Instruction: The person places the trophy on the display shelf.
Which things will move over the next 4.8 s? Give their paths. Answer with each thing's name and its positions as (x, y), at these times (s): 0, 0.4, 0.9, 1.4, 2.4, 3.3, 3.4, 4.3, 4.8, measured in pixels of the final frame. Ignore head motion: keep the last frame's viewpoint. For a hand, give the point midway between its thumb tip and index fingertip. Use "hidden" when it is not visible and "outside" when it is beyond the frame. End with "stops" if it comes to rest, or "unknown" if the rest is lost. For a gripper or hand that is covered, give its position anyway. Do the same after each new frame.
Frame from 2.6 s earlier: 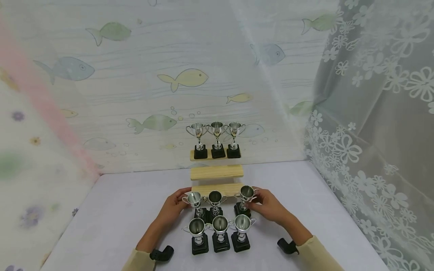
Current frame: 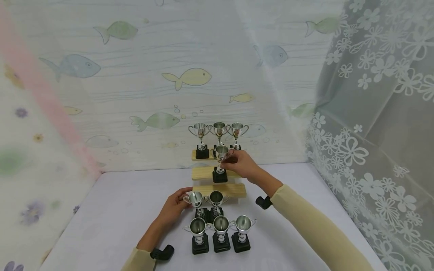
small silver trophy with black base: (220, 164) (214, 163) (209, 162) (203, 162) stops
right hand: (219, 166) (212, 164) (207, 162) (201, 163) (207, 165) (231, 184) (234, 188) (243, 225) (240, 231)

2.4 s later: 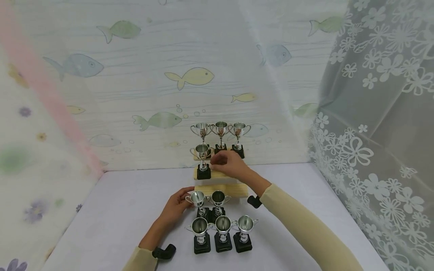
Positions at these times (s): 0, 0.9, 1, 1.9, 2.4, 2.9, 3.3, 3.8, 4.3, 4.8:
small silver trophy with black base: (244, 233) (244, 233) (244, 233) (244, 233) (244, 233) (245, 234) (246, 232) (248, 223) (251, 204) (246, 183)
right hand: (209, 165) (233, 184) (236, 188) (245, 225) (242, 232) (242, 235) (242, 231) (245, 220) (247, 203) (242, 184)

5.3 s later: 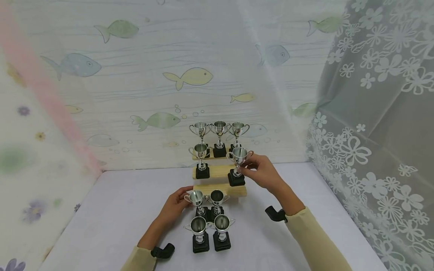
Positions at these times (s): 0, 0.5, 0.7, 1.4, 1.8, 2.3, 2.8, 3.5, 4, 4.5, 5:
small silver trophy with black base: (238, 166) (231, 160) (229, 159) (224, 159) (222, 159) stops
right hand: (236, 168) (229, 160) (227, 159) (222, 159) (220, 160) (218, 159) (220, 158) (226, 176) (229, 197) (230, 214) (221, 230)

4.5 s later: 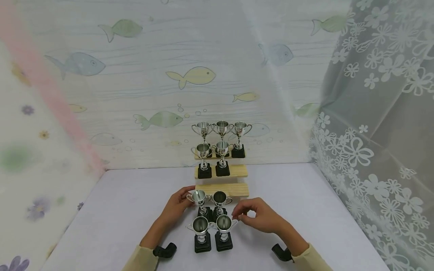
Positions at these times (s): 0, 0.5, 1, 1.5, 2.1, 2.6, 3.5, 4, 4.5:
small silver trophy with black base: (224, 233) (223, 232) (224, 232) (227, 233) (235, 224) (241, 214) (245, 183) (245, 169) (242, 161)
right hand: (233, 215) (224, 232) (221, 233) (224, 233) (229, 221) (237, 213) (242, 182) (243, 168) (241, 162)

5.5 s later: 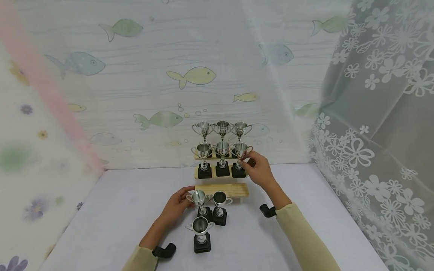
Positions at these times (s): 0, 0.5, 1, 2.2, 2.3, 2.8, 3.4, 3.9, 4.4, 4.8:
small silver trophy with black base: (220, 209) (220, 209) (220, 209) (219, 207) (219, 207) (221, 206) (223, 198) (219, 188) (212, 183) (209, 181)
right hand: (238, 161) (238, 161) (240, 167) (218, 208) (217, 208) (218, 206) (220, 197) (217, 189) (211, 183) (207, 182)

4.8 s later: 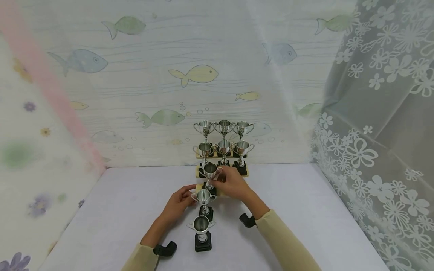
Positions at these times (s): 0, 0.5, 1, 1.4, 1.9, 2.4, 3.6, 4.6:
small silver trophy with black base: (205, 205) (205, 205) (205, 205) (205, 205) (205, 205) (205, 205) (205, 208) (212, 201)
right hand: (209, 181) (205, 182) (204, 181) (206, 181) (213, 189) (212, 199) (204, 208) (211, 202)

